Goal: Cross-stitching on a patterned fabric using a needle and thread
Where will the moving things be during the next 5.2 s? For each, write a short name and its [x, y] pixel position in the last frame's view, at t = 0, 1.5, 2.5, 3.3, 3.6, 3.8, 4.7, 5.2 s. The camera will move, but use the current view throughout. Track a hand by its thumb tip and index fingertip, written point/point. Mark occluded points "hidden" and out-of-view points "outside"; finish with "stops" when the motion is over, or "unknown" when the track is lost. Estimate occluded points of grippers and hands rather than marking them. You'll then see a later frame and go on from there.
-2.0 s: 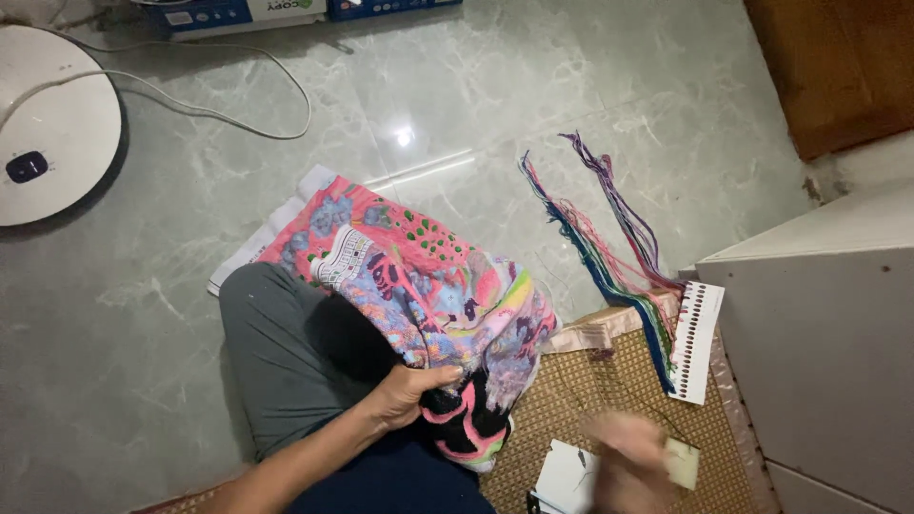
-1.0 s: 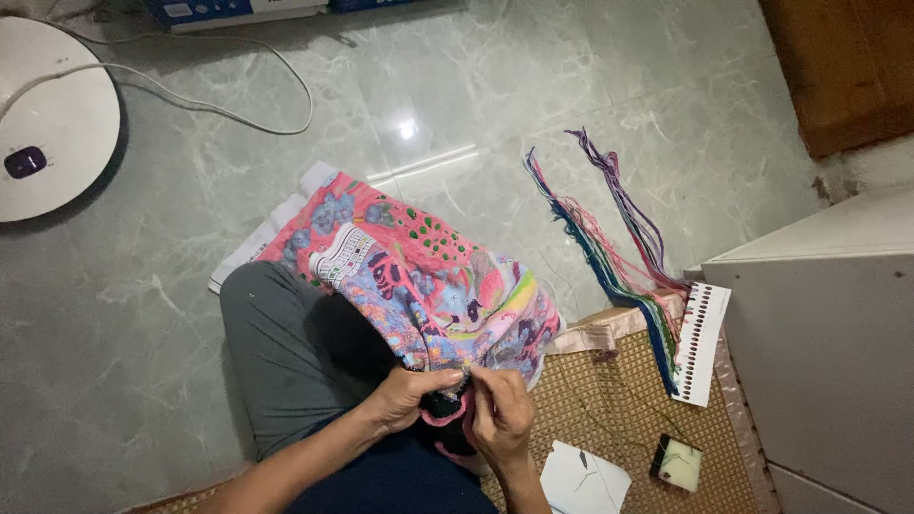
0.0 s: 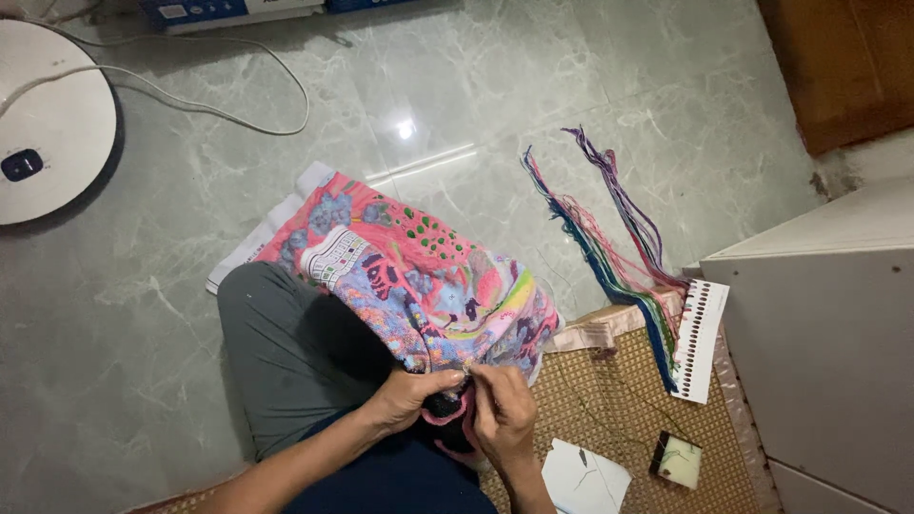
needle with white thread: [468, 368] [468, 369] [465, 369] [903, 256] [532, 352] [470, 361] [460, 358] [459, 361]
left hand: [454, 380]/[462, 363] [452, 367]/[453, 368] [461, 387]/[468, 373] [451, 366]/[459, 350] [444, 360]/[454, 349] [445, 366]/[453, 343] [445, 367]/[452, 346] [444, 367]/[453, 358]
right hand: [477, 384]/[473, 365] [471, 381]/[471, 372] [468, 366]/[470, 364] outside/[891, 284] [545, 349]/[545, 339] [478, 370]/[471, 364] [470, 378]/[462, 354] [468, 370]/[462, 363]

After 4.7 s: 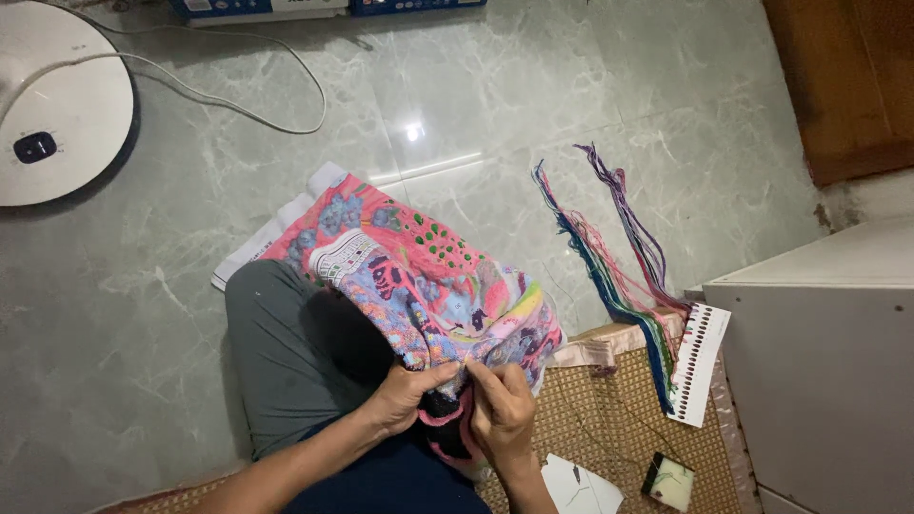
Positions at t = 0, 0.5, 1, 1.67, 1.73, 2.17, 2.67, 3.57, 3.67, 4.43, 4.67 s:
left hand: [450, 372]/[458, 352] [449, 373]/[458, 364] [454, 377]/[462, 359] [464, 388]/[466, 359] [462, 385]/[463, 367] [446, 373]/[450, 371] [451, 375]/[461, 362] [454, 383]/[463, 365] [454, 382]/[463, 366] [458, 384]/[463, 363] [452, 370]/[459, 361]
right hand: [476, 385]/[470, 361] [474, 376]/[469, 369] [482, 384]/[484, 384] [464, 382]/[467, 373] [463, 390]/[466, 388] unknown

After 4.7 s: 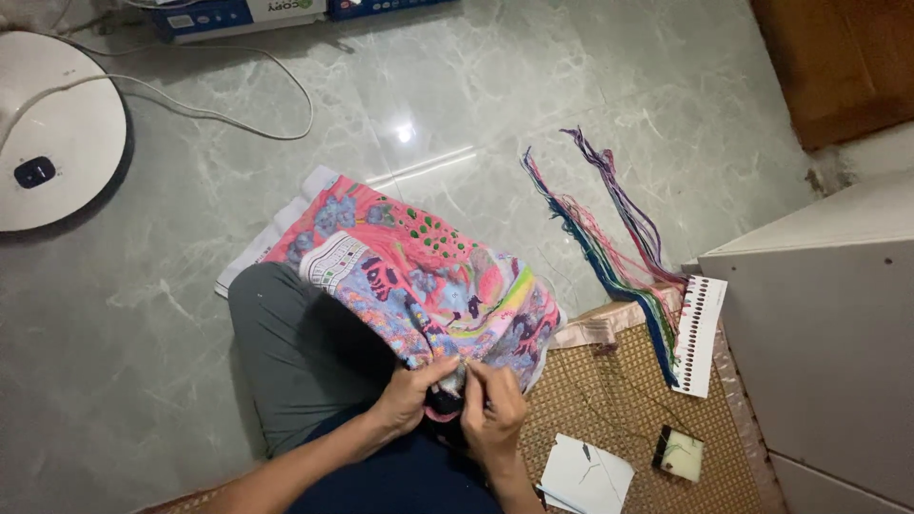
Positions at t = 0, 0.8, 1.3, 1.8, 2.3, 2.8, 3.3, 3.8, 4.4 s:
needle with white thread: [467, 364] [461, 364] [465, 364] [470, 369] [486, 331] [855, 276] [464, 364] stops
left hand: [451, 366]/[458, 358] [449, 367]/[457, 366] [451, 367]/[460, 366] [458, 386]/[467, 372] [455, 384]/[464, 364] [450, 384]/[461, 363] [447, 370]/[455, 354] stops
right hand: [472, 376]/[471, 364] [464, 379]/[464, 368] [468, 375]/[474, 367] [468, 373]/[472, 362] [510, 316]/[507, 321] [897, 305]/[873, 302] [474, 375]/[469, 362] [468, 380]/[463, 359] [467, 380]/[461, 362]

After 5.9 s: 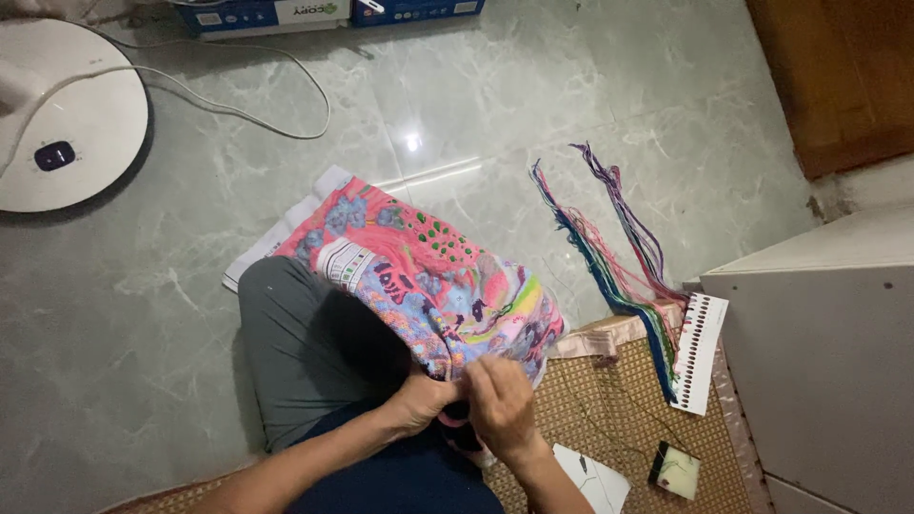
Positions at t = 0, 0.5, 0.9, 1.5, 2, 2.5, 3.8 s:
left hand: [468, 384]/[467, 354] [451, 357]/[461, 346] [452, 360]/[460, 348] [454, 368]/[462, 356] [454, 368]/[461, 354] [459, 373]/[465, 348] [464, 356]/[469, 360]

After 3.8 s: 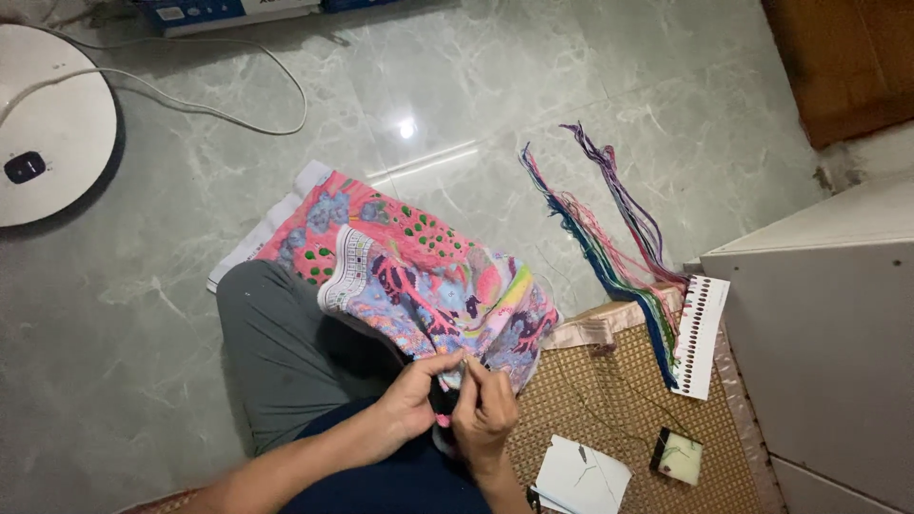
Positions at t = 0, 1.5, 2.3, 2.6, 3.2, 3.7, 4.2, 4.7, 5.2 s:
needle with white thread: [466, 360] [478, 373] [472, 378] [473, 379] [474, 381] [474, 386] [470, 386] [473, 380] [469, 369]
left hand: [456, 357]/[461, 361] [466, 373]/[469, 374] [459, 374]/[463, 375] [459, 377]/[464, 379] [460, 376]/[465, 375] [464, 380]/[468, 372] [460, 383]/[466, 367] [457, 387]/[465, 364] [450, 400]/[459, 367]
right hand: [470, 372]/[469, 360] [479, 386]/[484, 379] [472, 389]/[474, 388] [472, 391]/[473, 388] [475, 397]/[476, 387] [473, 395]/[473, 397] [470, 395]/[472, 395] [478, 387]/[485, 380] [469, 373]/[471, 373]

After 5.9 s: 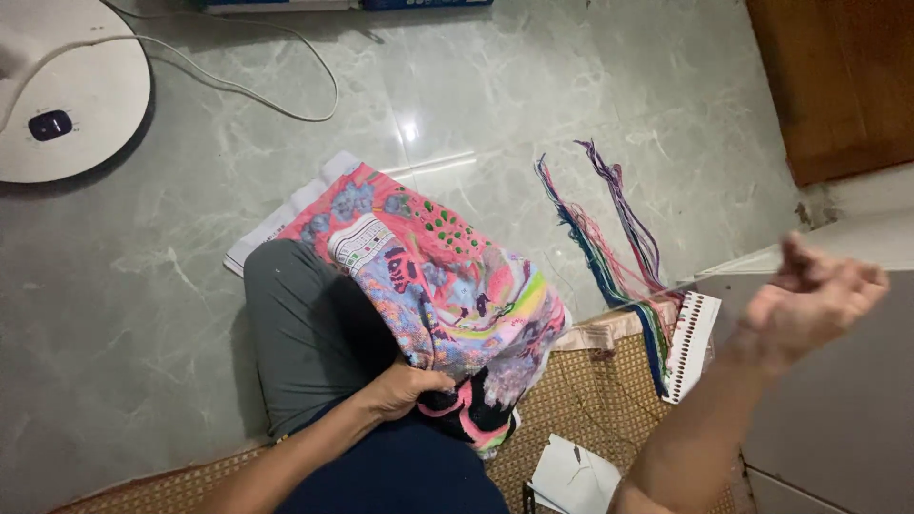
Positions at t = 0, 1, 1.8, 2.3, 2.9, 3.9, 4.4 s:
needle with white thread: [790, 254] [476, 359] [476, 358] [475, 360] [476, 363] [481, 370] hidden
left hand: [448, 385]/[463, 353] [455, 365]/[462, 351] [459, 366]/[466, 349] [456, 362]/[460, 361] [462, 366]/[468, 361] [472, 384]/[472, 347] [465, 369]/[470, 341]
right hand: [856, 263]/[858, 261] [480, 373]/[480, 355] [481, 373]/[478, 354] [481, 371]/[479, 362] [479, 371]/[484, 369] [480, 371]/[486, 367] unknown

